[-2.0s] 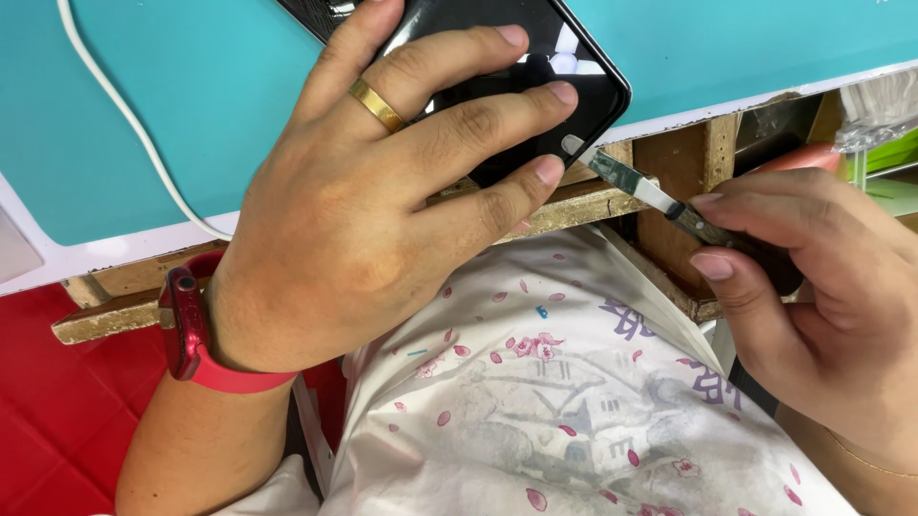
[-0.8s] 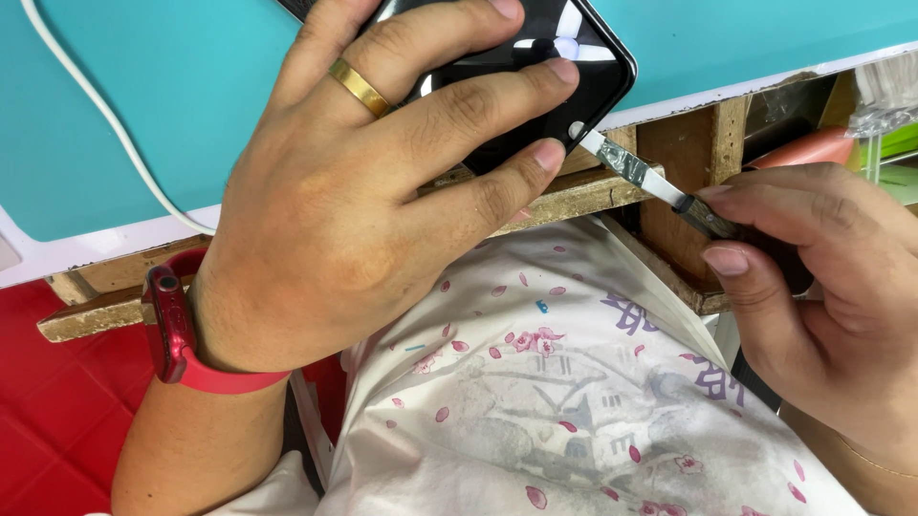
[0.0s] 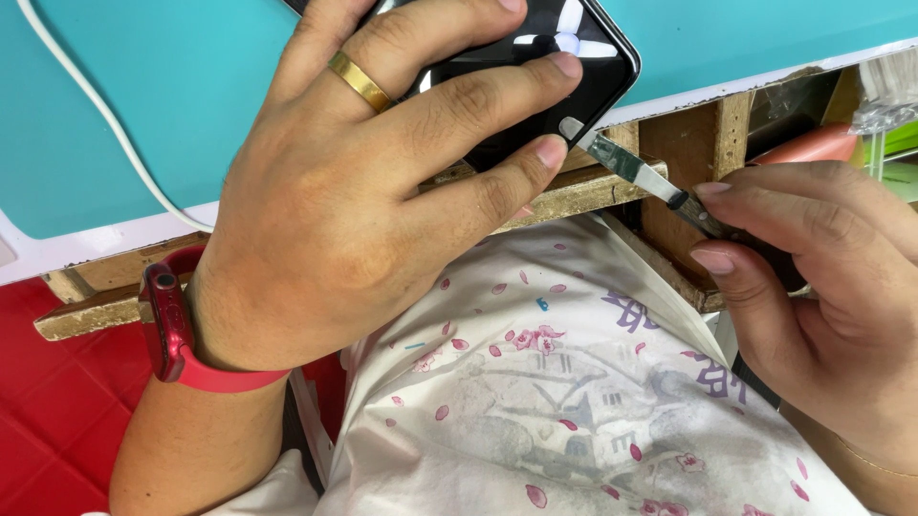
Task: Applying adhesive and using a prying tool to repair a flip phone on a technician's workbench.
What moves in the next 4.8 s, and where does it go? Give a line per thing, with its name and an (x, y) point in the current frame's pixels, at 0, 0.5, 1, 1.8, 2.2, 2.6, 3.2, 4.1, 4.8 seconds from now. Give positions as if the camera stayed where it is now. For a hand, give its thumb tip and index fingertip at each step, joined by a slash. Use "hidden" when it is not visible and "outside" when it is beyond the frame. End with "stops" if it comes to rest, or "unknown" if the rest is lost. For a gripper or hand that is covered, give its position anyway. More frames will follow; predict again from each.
metal prying spatula with dark handle: (686, 205) (678, 215) (681, 222) (681, 222) (680, 225) (679, 233) (677, 237) (688, 236) (722, 234)
left hand: (562, 145)/(542, 153) (563, 145)/(544, 141) (559, 143)/(542, 147) (554, 147)/(540, 145) (544, 169)/(542, 139) (549, 173)/(529, 186) (529, 157)/(511, 204) (540, 179)/(520, 208) (532, 157)/(529, 200)
right hand: (707, 240)/(714, 192) (697, 252)/(704, 204) (698, 260)/(710, 211) (704, 263)/(714, 214) (700, 269)/(713, 216) (700, 271)/(716, 220) (697, 275)/(710, 226) (717, 277)/(724, 226) (759, 275)/(764, 220)

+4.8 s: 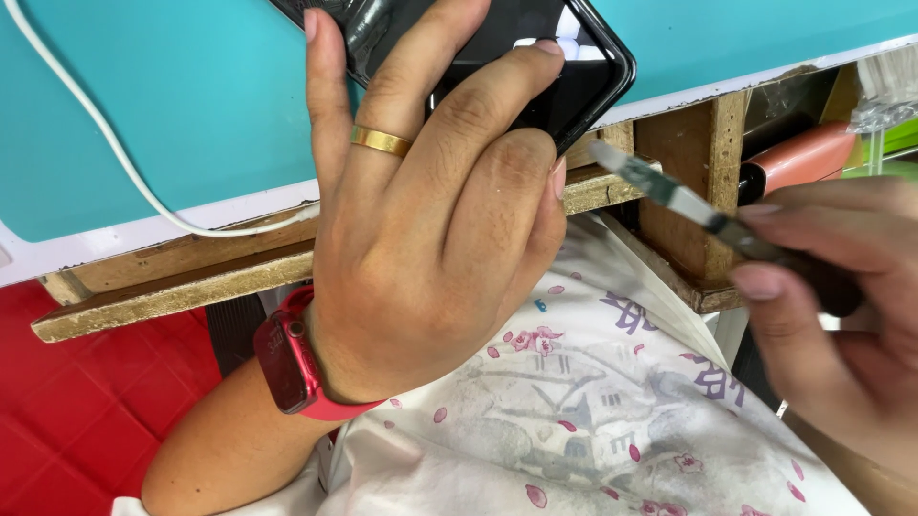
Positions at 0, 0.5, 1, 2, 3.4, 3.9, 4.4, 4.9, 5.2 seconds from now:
black flip phone: (466, 43) (474, 34) (481, 34) (460, 31) (478, 39) (473, 38) (505, 57) (460, 43) (468, 45)
thin black screen bezel: hidden hidden hidden (604, 55) (655, 58) (669, 64) (669, 49) (659, 51) (660, 47)
thin black adhesive strand: hidden hidden hidden hidden hidden hidden (780, 120) (751, 140) (757, 146)
left hand: (529, 146)/(527, 191) (547, 150)/(534, 181) (550, 149)/(538, 182) (561, 165)/(544, 180) (566, 172)/(551, 188) (576, 186)/(555, 193) (534, 113)/(519, 126) (535, 33)/(519, 61) (551, 65)/(532, 87)

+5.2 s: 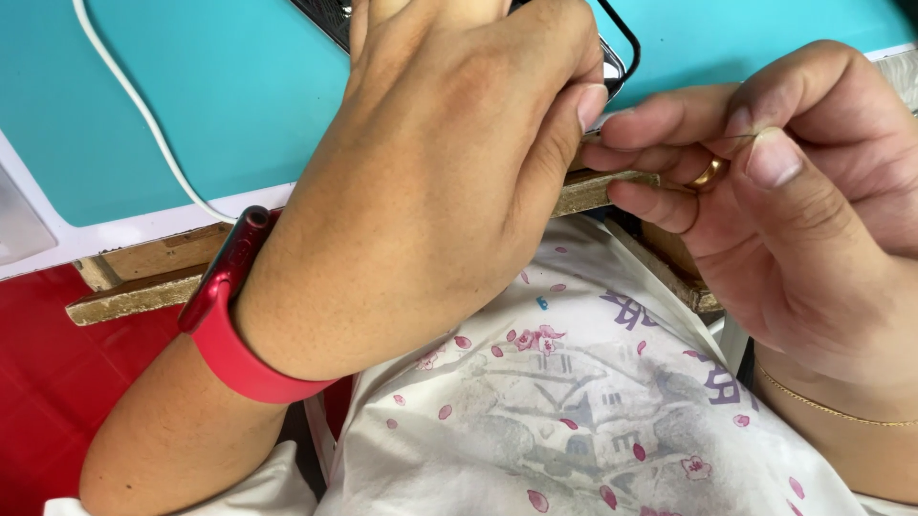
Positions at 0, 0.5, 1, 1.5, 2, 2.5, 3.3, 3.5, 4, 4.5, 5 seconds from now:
black flip phone: (473, 43) (468, 49) (474, 45) (481, 46) (481, 41) (485, 43) (530, 65) (529, 63) (490, 42) (475, 42) (473, 44)
thin black screen bezel: (631, 43) (622, 35) (634, 38) (638, 35) (635, 29) (637, 29) (625, 22) (652, 2) (687, 32) stops
left hand: (541, 57)/(528, 80) (569, 56)/(554, 78) (544, 84)/(533, 102) (545, 87)/(537, 110) (574, 71)/(561, 100) (558, 75)/(547, 103) (532, 85)/(525, 112) (530, 85)/(523, 112) (523, 152)/(517, 173) (534, 222)/(527, 234) (541, 204)/(534, 219)
right hand: (751, 152)/(740, 143) (647, 287)/(654, 274) (618, 173)/(625, 165) (564, 147)/(569, 162) (573, 170)/(575, 187) (586, 184)/(591, 191) (747, 150)/(748, 160) (704, 147)/(731, 141) (715, 128)/(771, 96) (732, 133)/(780, 106) (718, 127)/(755, 104)

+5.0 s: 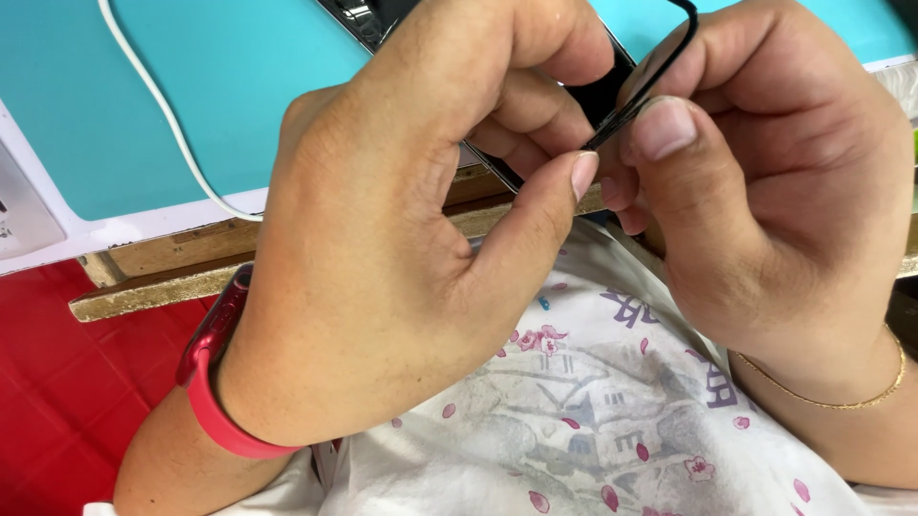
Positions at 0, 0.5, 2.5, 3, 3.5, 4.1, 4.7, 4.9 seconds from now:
black flip phone: (473, 50) (489, 64) (464, 21) (490, 17) outside (499, 3) (493, 29) (468, 35)
metal prying spatula with dark handle: hidden hidden outside hidden hidden (832, 29) outside (792, 94)
thin black screen bezel: (674, 46) (658, 35) hidden hidden hidden outside outside hidden
left hand: (538, 200)/(531, 216) (565, 158)/(560, 184) unknown
right hand: (708, 131)/(744, 110) (711, 126)/(740, 109) outside unknown

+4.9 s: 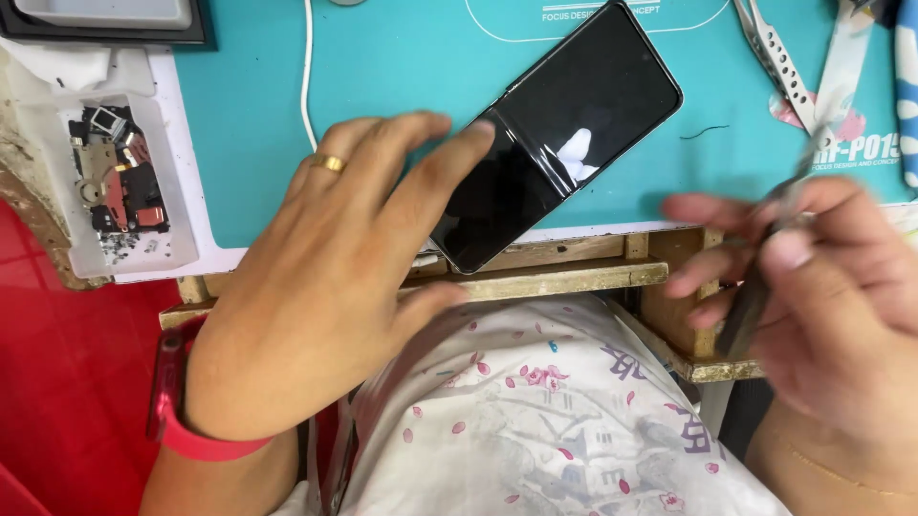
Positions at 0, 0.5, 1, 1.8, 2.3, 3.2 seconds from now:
black flip phone: (538, 143) (549, 130) (548, 109) (554, 112) (555, 127) (559, 128)
metal prying spatula with dark handle: (775, 229) (706, 207) (799, 183) (654, 157) (642, 146) (635, 151)
left hand: (481, 295)/(484, 119) (537, 273)/(515, 216) (560, 265)/(558, 257) (594, 251)/(603, 182) (583, 222)/(594, 161) (586, 216)/(594, 165)
right hand: (778, 238)/(768, 217) (711, 226)/(688, 211) (799, 147)/(815, 129) (665, 145)/(660, 172) (653, 146)/(654, 170) (649, 153)/(646, 181)

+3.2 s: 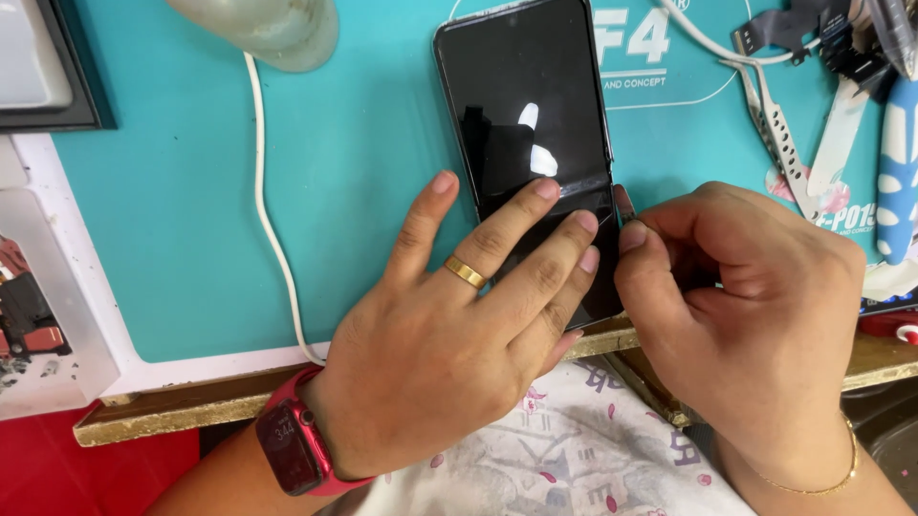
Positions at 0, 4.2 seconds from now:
metal prying spatula with dark handle: (631, 226) (859, 165)
left hand: (585, 310)/(593, 254) (329, 109)/(320, 124)
right hand: (647, 229)/(644, 261) (863, 284)/(869, 214)

